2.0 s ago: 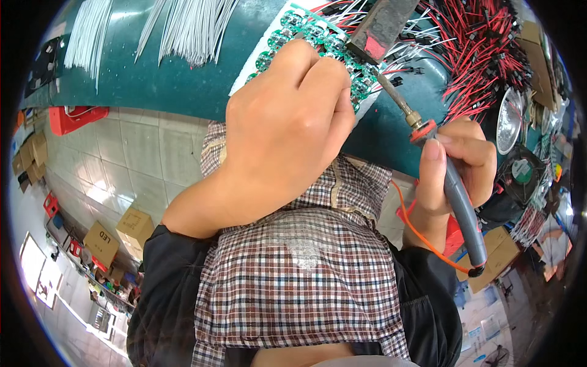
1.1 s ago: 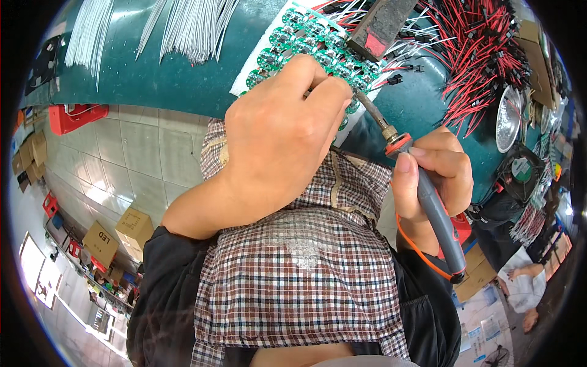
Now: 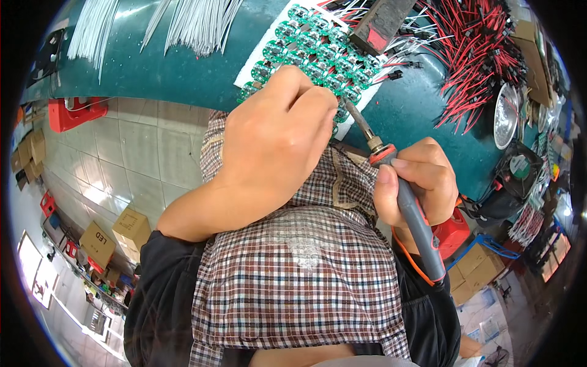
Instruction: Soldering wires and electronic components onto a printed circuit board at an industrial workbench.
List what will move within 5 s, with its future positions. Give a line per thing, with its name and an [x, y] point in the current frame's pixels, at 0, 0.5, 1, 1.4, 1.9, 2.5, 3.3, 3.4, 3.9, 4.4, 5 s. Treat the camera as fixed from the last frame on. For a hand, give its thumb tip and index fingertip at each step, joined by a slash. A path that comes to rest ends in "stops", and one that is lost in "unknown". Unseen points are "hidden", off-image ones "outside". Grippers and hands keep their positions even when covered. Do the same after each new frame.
gray and orange soldering iron: [394, 174] [386, 186] [381, 188] [372, 199] [368, 201] [370, 203] [423, 203] [463, 201] [498, 186] [503, 180] [510, 181]
thin silver solder wire: hidden [168, 102] [167, 105] [165, 106] [164, 107] [163, 108] [141, 126] [148, 127] [162, 129] [84, 110] [84, 110]
left hand: [324, 116]/[327, 110] [309, 126]/[315, 121] [313, 132]/[317, 130] [301, 146]/[299, 146] [309, 144]/[305, 141] [303, 151]/[299, 150] [298, 214]/[293, 207] [258, 229]/[249, 218] [78, 149]/[81, 148] [155, 146]/[137, 138] [322, 142]/[271, 62]
right hand: [374, 163]/[398, 166] [366, 180]/[390, 183] [363, 182]/[388, 183] [354, 191]/[377, 194] [349, 193]/[372, 197] [354, 194]/[377, 198] [417, 193]/[431, 200] [460, 185]/[471, 197] [492, 180]/[508, 186] [496, 169]/[511, 168] [499, 172]/[513, 170]

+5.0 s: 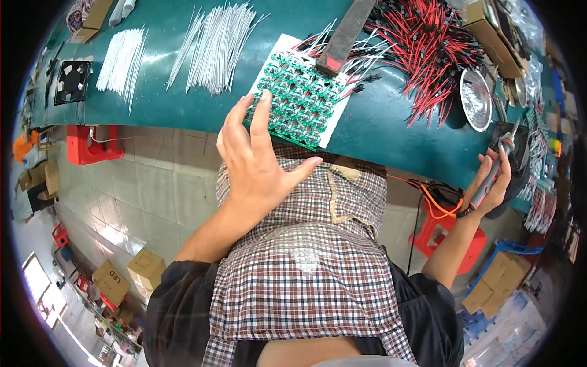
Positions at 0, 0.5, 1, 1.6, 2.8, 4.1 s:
gray and orange soldering iron: [500, 160] [430, 81] [347, 48] [309, 10] [415, 28] [403, 65]
green circuit board panel with wires: [295, 99] [295, 98] [297, 101] [300, 101] [308, 64] [315, 72]
dark metal bar with red end: [348, 33] [348, 33] [351, 34] [294, 17] [320, 3] [320, 3]
left hand: [314, 158]/[264, 93] [305, 155]/[257, 93] [305, 159]/[257, 95] [307, 160]/[257, 95] [290, 116]/[235, 44] [322, 89]/[321, 86]
right hand: [487, 156]/[500, 148] [401, 92]/[411, 70] [357, 68]/[336, 49] [301, 13]/outside [372, 53]/[399, 35] [363, 83]/[385, 76]

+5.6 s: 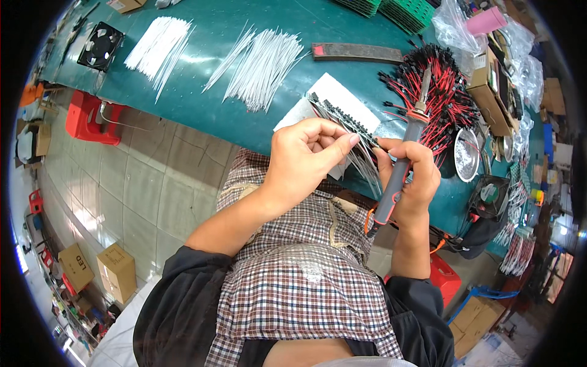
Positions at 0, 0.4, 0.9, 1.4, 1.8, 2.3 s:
gray and orange soldering iron: [410, 140] [408, 146] [432, 173] [407, 221] stops
green circuit board panel with wires: [343, 121] [340, 123] [339, 132] [339, 136] stops
left hand: [353, 140]/[347, 137] [334, 146]/[328, 145] [332, 159]/[326, 158] [333, 173]/[332, 171] unknown
right hand: [376, 152]/[394, 151] [374, 156]/[392, 155] [403, 212]/[418, 165] [413, 228]/[412, 211] [412, 218]/[410, 208] [411, 218]/[408, 210]

